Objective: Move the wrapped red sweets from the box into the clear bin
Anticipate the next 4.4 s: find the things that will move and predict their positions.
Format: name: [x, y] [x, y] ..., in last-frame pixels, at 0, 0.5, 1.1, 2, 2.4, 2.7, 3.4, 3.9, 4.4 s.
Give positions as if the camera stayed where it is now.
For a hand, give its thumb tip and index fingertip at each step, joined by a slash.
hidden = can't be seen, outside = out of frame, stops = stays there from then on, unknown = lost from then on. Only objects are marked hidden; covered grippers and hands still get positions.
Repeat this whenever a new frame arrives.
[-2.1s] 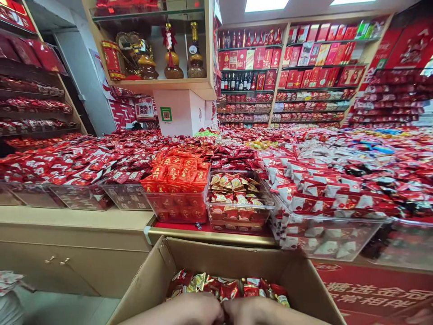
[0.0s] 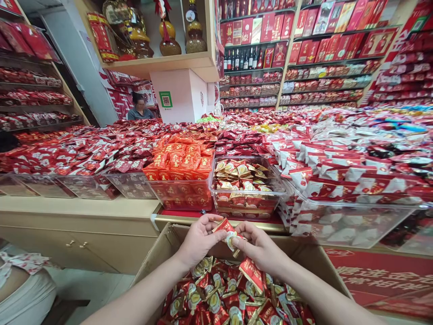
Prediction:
red and gold wrapped sweet: [227, 234] [228, 231] [235, 194] [236, 151] hidden hidden hidden hidden hidden
red and gold wrapped sweet: [252, 273] [247, 269] [251, 231] [264, 185] [267, 175] [269, 177] [252, 174] [229, 231] [227, 229]
left hand: [227, 231]/[223, 220] [228, 231]/[224, 221] [214, 217]/[218, 223] [217, 224]/[216, 228] [217, 224]/[216, 228] [217, 224]/[216, 228] [216, 225]/[217, 228] [234, 244]/[238, 249] [223, 224]/[230, 230]
right hand: [234, 239]/[236, 238] [236, 240]/[234, 229] [246, 201]/[239, 198] [237, 154]/[239, 153] [258, 167]/[257, 166] [257, 176]/[254, 168] [235, 163]/[241, 159] [229, 218]/[229, 224] [232, 227]/[231, 228]

